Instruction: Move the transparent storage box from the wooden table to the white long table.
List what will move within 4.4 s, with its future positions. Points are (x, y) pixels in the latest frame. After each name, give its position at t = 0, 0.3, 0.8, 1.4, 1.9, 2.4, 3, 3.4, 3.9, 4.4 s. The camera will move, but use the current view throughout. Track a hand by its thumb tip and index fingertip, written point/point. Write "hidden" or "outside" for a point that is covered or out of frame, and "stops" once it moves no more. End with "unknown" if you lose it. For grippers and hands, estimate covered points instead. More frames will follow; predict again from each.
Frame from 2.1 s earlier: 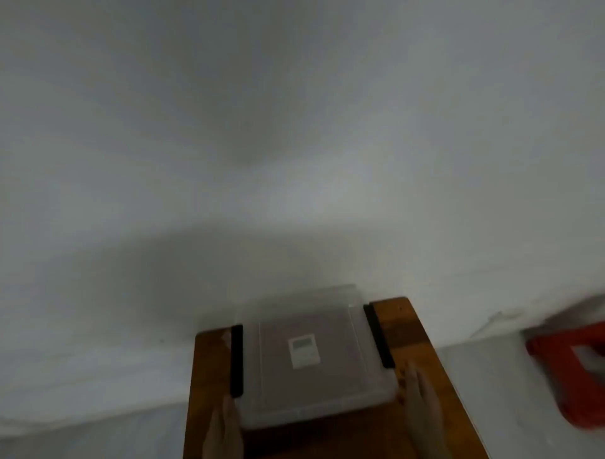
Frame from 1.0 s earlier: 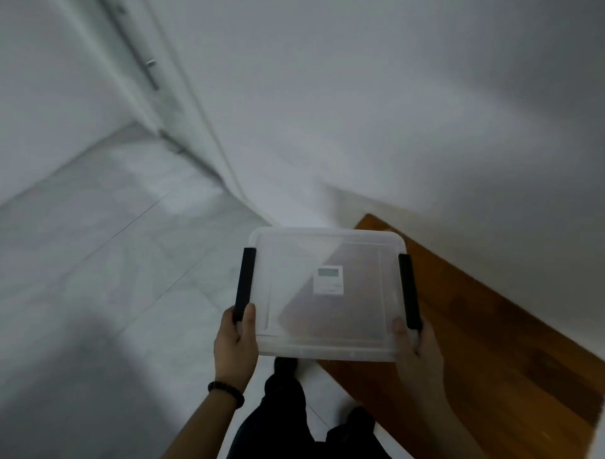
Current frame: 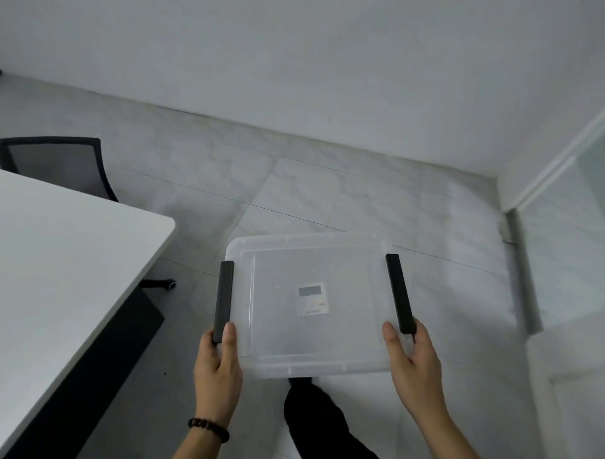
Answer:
transparent storage box with black latches: (310, 306) (249, 190) (189, 105) (144, 66) (62, 45) (6, 27) outside outside outside outside
transparent plastic lid: (310, 302) (249, 186) (188, 102) (142, 63) (60, 43) (4, 25) outside outside outside outside
small white device with display: (312, 299) (254, 198) (193, 118) (153, 75) (74, 54) (16, 36) outside outside outside outside
left hand: (229, 326)/(238, 331) (183, 190)/(191, 201) (135, 106)/(142, 113) (106, 64)/(112, 74) (28, 46)/(36, 51) outside outside outside outside outside
right hand: (390, 326)/(398, 314) (303, 188)/(313, 187) (226, 95)/(235, 96) (172, 49)/(178, 52) (89, 29)/(93, 32) (33, 19)/(38, 22) outside outside outside outside

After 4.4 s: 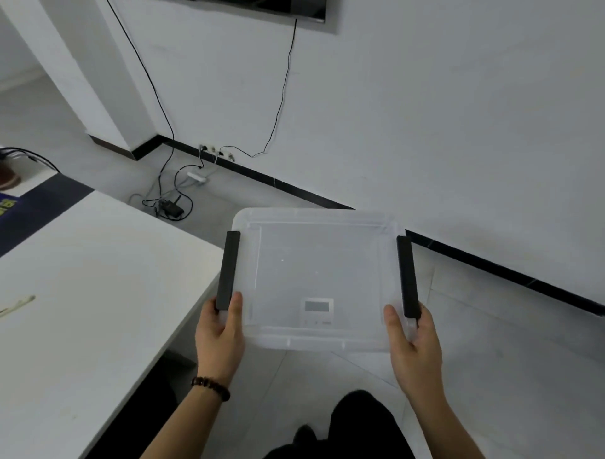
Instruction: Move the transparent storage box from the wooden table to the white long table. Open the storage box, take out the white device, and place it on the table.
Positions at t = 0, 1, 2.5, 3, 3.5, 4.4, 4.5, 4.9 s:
transparent storage box with black latches: (318, 281) (136, 193) (11, 204) (11, 207) (9, 207) stops
transparent plastic lid: (318, 276) (126, 180) outside outside (3, 202) outside outside outside
small white device with display: (318, 312) (159, 203) (42, 208) stops
left hand: (237, 294)/(239, 304) (104, 213)/(110, 222) outside outside outside outside outside outside/(4, 265)
right hand: (390, 310)/(399, 299) (159, 148)/(159, 150) (4, 156)/(7, 157) (6, 156)/(8, 158) (5, 155)/(17, 163) (21, 186)/(40, 198) stops

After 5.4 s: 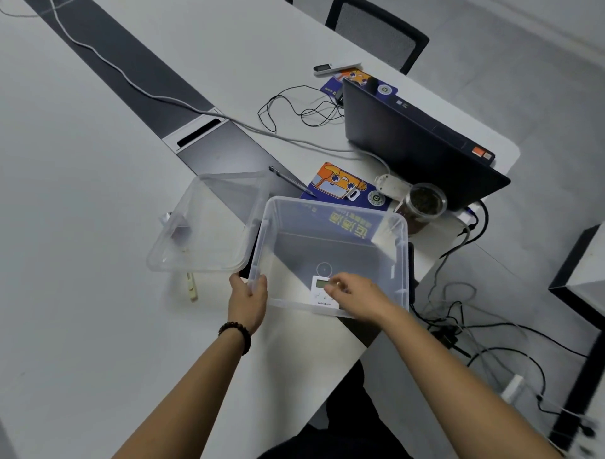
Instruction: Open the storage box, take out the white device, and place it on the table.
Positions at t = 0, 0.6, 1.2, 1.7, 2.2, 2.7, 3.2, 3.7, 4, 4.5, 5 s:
small white device with display: (324, 292) (324, 295) (274, 345) (274, 352) (263, 372) (267, 371) (262, 380) (259, 372) (255, 376) (243, 346) (245, 343)
left hand: (265, 274)/(251, 278) (259, 274)/(248, 275) (256, 338)/(259, 321) (266, 400)/(257, 362) (247, 372)/(245, 353) (233, 357)/(261, 358) (244, 361)/(280, 356) (246, 367)/(277, 357) (239, 365)/(270, 348) (225, 336)/(245, 330) (258, 366)/(241, 323)
right hand: (327, 286)/(329, 282) (320, 288)/(325, 287) (292, 327)/(278, 324) (290, 337)/(282, 313) (280, 357)/(272, 323) (280, 343)/(268, 319) (268, 357)/(262, 329) (251, 409)/(254, 335) (258, 381)/(255, 338) (264, 339)/(255, 327) (278, 351)/(261, 334)

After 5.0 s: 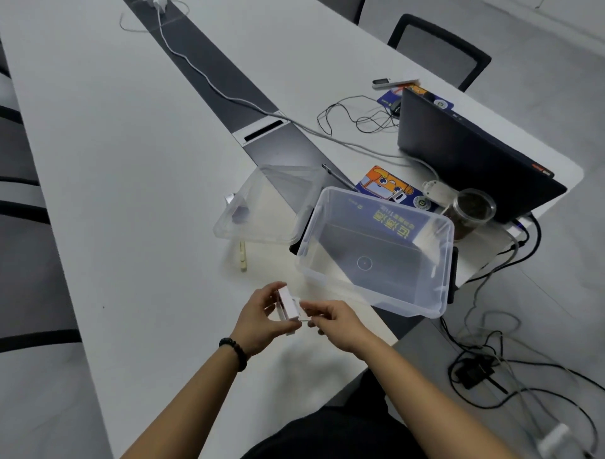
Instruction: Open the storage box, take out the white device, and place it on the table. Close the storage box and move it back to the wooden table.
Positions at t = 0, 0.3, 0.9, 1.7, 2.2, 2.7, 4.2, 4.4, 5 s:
transparent plastic lid: (271, 204) (271, 204) (271, 204) (271, 204) (271, 204) (255, 169) (375, 256) stops
small white device with display: (288, 306) (296, 329) (293, 330) (284, 329) stops
left hand: (299, 325)/(287, 288) (297, 347)/(305, 311) (281, 347)/(284, 344) (271, 341)/(276, 343) (268, 231)/(271, 246) (243, 229)/(245, 229) (309, 249)/(311, 248) (308, 248)/(304, 240) (347, 263)/(305, 245)
right hand: (316, 320)/(302, 304) (322, 345)/(313, 328) (308, 319)/(303, 312) (300, 328)/(300, 317) (339, 285)/(345, 280) (342, 272)/(350, 255) (447, 286)/(458, 273) (444, 284)/(453, 278) (414, 274)/(446, 275)

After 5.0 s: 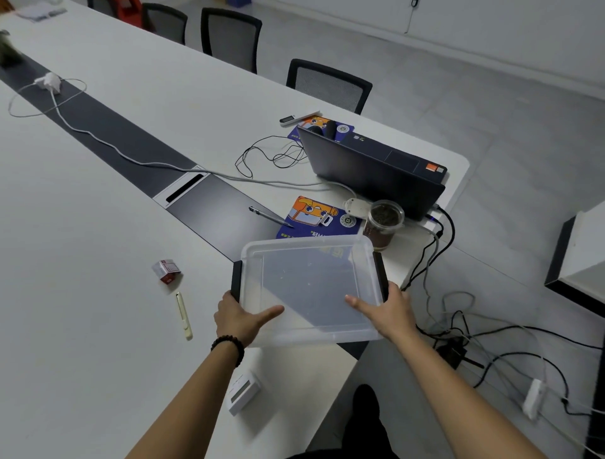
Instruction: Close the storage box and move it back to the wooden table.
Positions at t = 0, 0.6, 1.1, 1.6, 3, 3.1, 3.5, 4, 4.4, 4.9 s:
transparent storage box with black latches: (310, 292) (311, 290) (308, 287) (265, 331) outside outside hidden outside outside outside
transparent plastic lid: (310, 289) (311, 287) (308, 284) (263, 328) outside hidden hidden outside outside outside
left hand: (283, 304)/(242, 296) (283, 304)/(249, 293) (272, 299)/(237, 282) (175, 405)/(147, 396) unknown
right hand: (346, 296)/(380, 286) (346, 293)/(373, 281) (350, 290)/(379, 269) (333, 316)/(349, 266) outside outside outside outside outside outside

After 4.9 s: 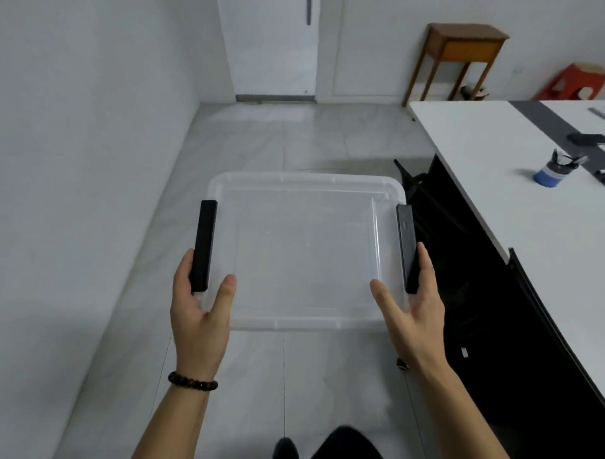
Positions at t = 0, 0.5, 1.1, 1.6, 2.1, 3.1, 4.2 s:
transparent storage box with black latches: (305, 254) (332, 104) (327, 35) (375, 20) (400, 6) outside (474, 5)
transparent plastic lid: (305, 250) (333, 102) (328, 34) (376, 19) (401, 6) outside (473, 5)
left hand: (230, 277)/(193, 248) (292, 104)/(278, 88) (299, 40)/(292, 31) (353, 18)/(350, 10) (381, 8)/(377, 4) outside (469, 5)/(456, 5)
right hand: (376, 285)/(419, 241) (364, 123)/(392, 114) (347, 42)/(368, 38) (389, 28)/(407, 28) (414, 11)/(429, 7) outside (484, 4)/(489, 7)

